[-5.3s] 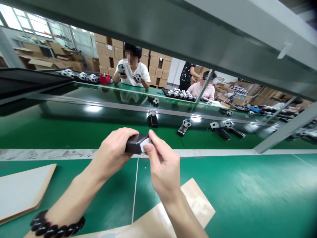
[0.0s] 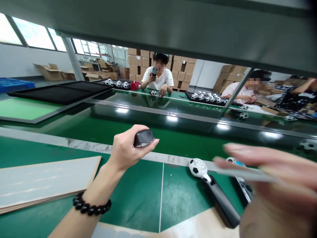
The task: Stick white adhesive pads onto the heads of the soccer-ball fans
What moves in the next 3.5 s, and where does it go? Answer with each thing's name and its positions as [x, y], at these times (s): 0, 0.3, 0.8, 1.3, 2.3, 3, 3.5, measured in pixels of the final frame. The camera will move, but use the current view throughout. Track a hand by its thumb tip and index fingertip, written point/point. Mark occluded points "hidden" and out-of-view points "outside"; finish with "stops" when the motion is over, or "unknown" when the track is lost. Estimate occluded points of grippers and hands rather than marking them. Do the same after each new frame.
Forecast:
soccer-ball fan with black handle: [144, 138] [164, 164] [165, 166] [165, 167] [160, 172] [157, 169] [172, 155]
white adhesive pad: [245, 174] [173, 172] [172, 171] [172, 171] [162, 175] [158, 172] [173, 153]
left hand: [160, 138]/[150, 133] [184, 166]/[174, 156] [187, 175]/[175, 159] [188, 173]/[175, 160] [176, 191]/[172, 136] [179, 184]/[169, 134] [175, 164]/[172, 125]
right hand: [222, 165]/[214, 174] [166, 164]/[179, 177] [173, 158]/[184, 178] [172, 157]/[183, 177] [154, 173]/[156, 168] [167, 157]/[152, 158] [164, 158]/[163, 146]

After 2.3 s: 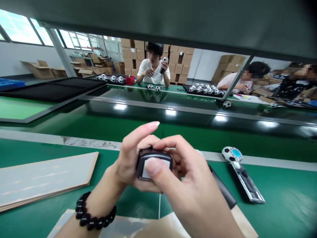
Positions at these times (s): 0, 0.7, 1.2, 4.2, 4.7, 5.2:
soccer-ball fan with black handle: [154, 165] [151, 162] [168, 147] [259, 138] stops
sheets of white adhesive pads: hidden hidden hidden [16, 187] [26, 188] outside
white adhesive pad: [155, 168] [151, 165] [169, 146] hidden hidden hidden
left hand: [169, 183]/[163, 126] [174, 176]/[159, 124] [172, 157]/[167, 118] [48, 184]/[52, 158] [51, 177]/[42, 169] outside/[181, 222]
right hand: [147, 166]/[150, 161] [161, 149]/[145, 151] [161, 152]/[160, 139] unknown

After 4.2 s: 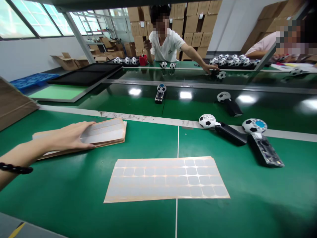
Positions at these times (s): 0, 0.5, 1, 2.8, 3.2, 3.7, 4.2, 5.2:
soccer-ball fan with black handle: [160, 93] [160, 93] [160, 93] [160, 93] [197, 92] [202, 94] [185, 141] [197, 108]
sheets of white adhesive pads: [82, 136] [87, 137] [175, 172] [167, 163] stops
white adhesive pad: hidden hidden hidden hidden hidden [225, 185] [225, 185] [208, 112]
left hand: [99, 136]/[95, 123] [99, 132]/[92, 129] [185, 173]/[194, 166] [182, 124]/[183, 116] [207, 94]/[192, 99] [207, 91]/[187, 95] [213, 116]/[203, 126] [215, 120]/[211, 104]

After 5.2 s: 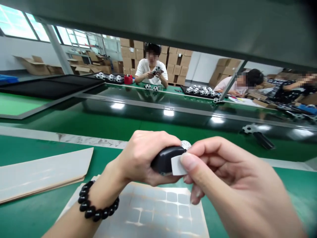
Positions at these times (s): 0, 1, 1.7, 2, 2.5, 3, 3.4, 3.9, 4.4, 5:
soccer-ball fan with black handle: [186, 145] [186, 145] [186, 145] [186, 145] [186, 145] [186, 145] [186, 145] [189, 164] [163, 146] [175, 159]
soccer-ball fan with black handle: [167, 161] [166, 160] [164, 158] [164, 161] [158, 162] [163, 160] [164, 124] stops
white adhesive pad: [179, 165] [175, 164] [168, 159] [167, 166] [158, 163] [165, 163] [167, 132] [167, 132] hidden hidden
left hand: [187, 172]/[183, 152] [189, 177]/[182, 152] [187, 189]/[181, 135] unknown
right hand: [177, 157]/[183, 170] [173, 155]/[178, 168] [214, 136]/[201, 145] [146, 167]/[149, 158] [169, 150]/[146, 147] [153, 171]/[145, 153] [168, 137]/[173, 126] [191, 168]/[185, 172] outside outside

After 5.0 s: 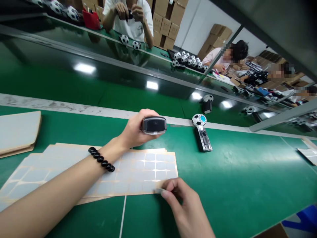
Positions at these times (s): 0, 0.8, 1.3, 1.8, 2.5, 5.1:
soccer-ball fan with black handle: [154, 125] [140, 110] [146, 116] [148, 119] [136, 120] [146, 132]
white adhesive pad: [158, 190] [159, 124] [160, 126] [160, 126] [142, 130] [147, 133]
left hand: [164, 132]/[157, 119] [157, 120]/[154, 112] [159, 121]/[155, 113] [157, 120]/[155, 113] [137, 119]/[143, 116] [140, 124]/[153, 121]
right hand: [166, 184]/[170, 197] [158, 114]/[166, 125] [160, 116]/[168, 126] [159, 114]/[165, 124] [120, 127]/[119, 115] [131, 140]/[117, 111]

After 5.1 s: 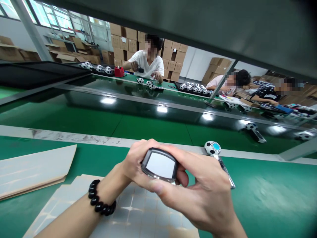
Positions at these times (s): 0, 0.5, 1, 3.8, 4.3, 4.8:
soccer-ball fan with black handle: [160, 165] [151, 169] [152, 168] [203, 119] stops
soccer-ball fan with black handle: hidden [116, 86] [116, 86] hidden hidden [168, 144]
white adhesive pad: [160, 165] [151, 172] [153, 169] [195, 128] [195, 128] hidden
right hand: [150, 179]/[142, 157] [131, 190]/[134, 159] [134, 189]/[130, 158] unknown

